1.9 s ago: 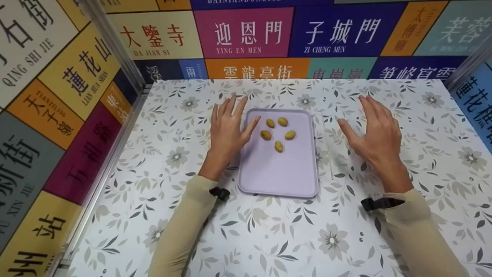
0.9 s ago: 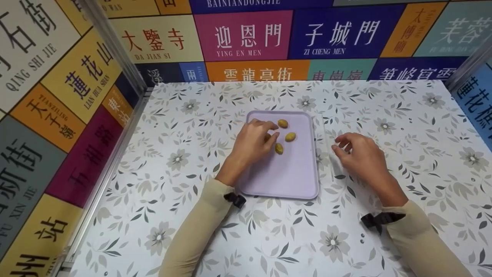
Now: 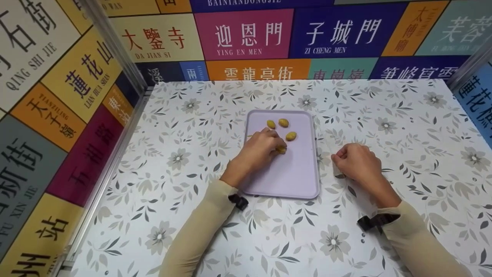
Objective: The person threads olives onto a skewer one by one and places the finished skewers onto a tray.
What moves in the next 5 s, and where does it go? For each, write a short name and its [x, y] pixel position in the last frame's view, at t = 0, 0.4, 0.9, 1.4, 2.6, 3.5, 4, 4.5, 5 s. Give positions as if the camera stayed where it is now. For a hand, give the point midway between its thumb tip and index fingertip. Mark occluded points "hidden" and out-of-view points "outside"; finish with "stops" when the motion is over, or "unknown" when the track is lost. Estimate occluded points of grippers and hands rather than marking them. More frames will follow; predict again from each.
thin wooden skewer: [328, 149] [329, 143] [329, 138] [324, 136] [307, 142] [305, 142] [302, 141] [299, 144] [294, 145]
green olive: [281, 150] [282, 149] [279, 143] [279, 134] [264, 117] [266, 122] [267, 130] [269, 135] [271, 138]
left hand: [289, 146] [289, 146] [287, 141] [286, 133] [271, 114] [273, 119] [275, 127] [276, 133] [278, 136]
right hand: [339, 155] [345, 158] [348, 155] [339, 141] [329, 149] [326, 148] [326, 147] [323, 148] [319, 150]

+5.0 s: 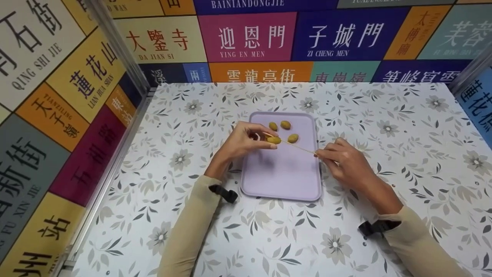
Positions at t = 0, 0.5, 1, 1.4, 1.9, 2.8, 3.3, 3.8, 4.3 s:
thin wooden skewer: [297, 147] [293, 148] [292, 141] [292, 134] [291, 136] [284, 138] [281, 142] [278, 142] [274, 141]
green olive: [274, 140] [277, 144] [276, 139] [265, 131] [267, 134] [273, 139] [278, 144] [284, 147] [299, 153]
left hand: [281, 138] [284, 142] [282, 137] [270, 128] [273, 131] [279, 137] [286, 143] [291, 146] [305, 151]
right hand: [321, 152] [319, 153] [326, 145] [334, 141] [334, 142] [327, 146] [323, 149] [319, 150] [315, 150]

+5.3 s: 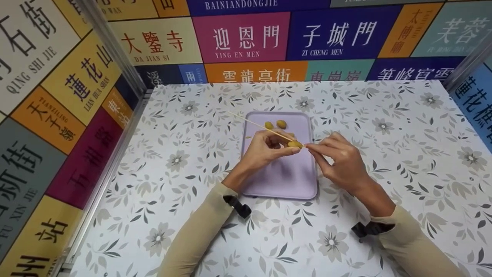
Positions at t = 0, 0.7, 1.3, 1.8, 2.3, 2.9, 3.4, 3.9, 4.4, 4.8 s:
thin wooden skewer: [270, 130] [282, 121] [286, 119] [286, 119] [288, 117] [286, 117] [283, 122] [282, 123] stops
green olive: [294, 145] [307, 141] [310, 140] [309, 140] [311, 139] [311, 139] [308, 142] [306, 144] stops
green olive: [291, 135] [291, 135] [289, 138] [289, 135] [288, 132] [277, 115] [257, 104] [245, 99] [242, 101] [241, 101]
left hand: [301, 141] [293, 136] [295, 136] [296, 132] [294, 131] [281, 114] [261, 100] [249, 94] stops
right hand: [312, 144] [319, 142] [322, 141] [322, 141] [324, 140] [323, 140] [321, 143] [318, 145] stops

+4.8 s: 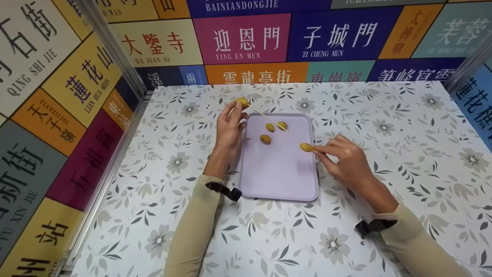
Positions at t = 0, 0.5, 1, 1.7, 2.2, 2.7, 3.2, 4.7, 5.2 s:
green olive: [242, 102] [242, 103] [242, 106] [250, 104] [250, 104] [253, 106] [257, 107] [269, 113] [268, 111]
left hand: [247, 99] [249, 100] [253, 106] [255, 100] [256, 102] [260, 105] [264, 106] [275, 114] [272, 106]

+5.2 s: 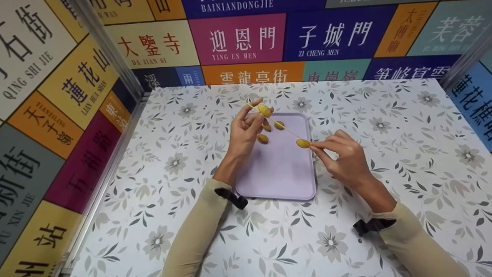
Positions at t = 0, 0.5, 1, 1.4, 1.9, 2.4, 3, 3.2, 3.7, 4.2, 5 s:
thin wooden skewer: [280, 124] [280, 124] [279, 125] [278, 124] [276, 124] [276, 123] [277, 124] [280, 121] [278, 122] [279, 122] [282, 113]
green olive: [264, 111] [263, 112] [268, 115] [276, 118] [283, 123] [286, 126] [291, 129] [292, 125] [291, 127] [290, 125] [295, 121]
left hand: [268, 106] [267, 106] [273, 110] [280, 114] [287, 120] [291, 122] [294, 124] [297, 126] [297, 126] [299, 130] [269, 134]

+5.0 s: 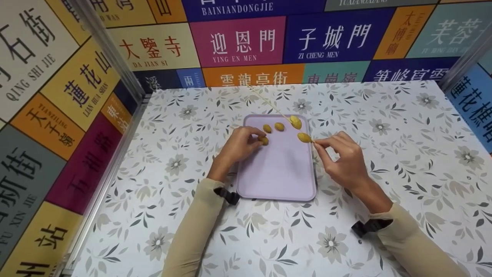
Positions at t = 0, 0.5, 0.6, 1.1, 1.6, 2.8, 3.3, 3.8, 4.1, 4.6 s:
thin wooden skewer: [282, 115] [282, 117] [282, 117] [282, 118] [281, 123] [278, 126] stops
green olive: [304, 138] [303, 139] [303, 139] [302, 140] [302, 142] [301, 145] stops
green olive: [295, 122] [294, 124] [294, 125] [293, 125] [292, 128] [291, 131] stops
green olive: [264, 141] [265, 142] [265, 142] [262, 127] [254, 113] [237, 103] stops
left hand: [269, 136] [271, 137] [271, 138] [269, 122] [259, 109] [241, 99] [242, 99] [242, 100] [244, 100] [248, 103]

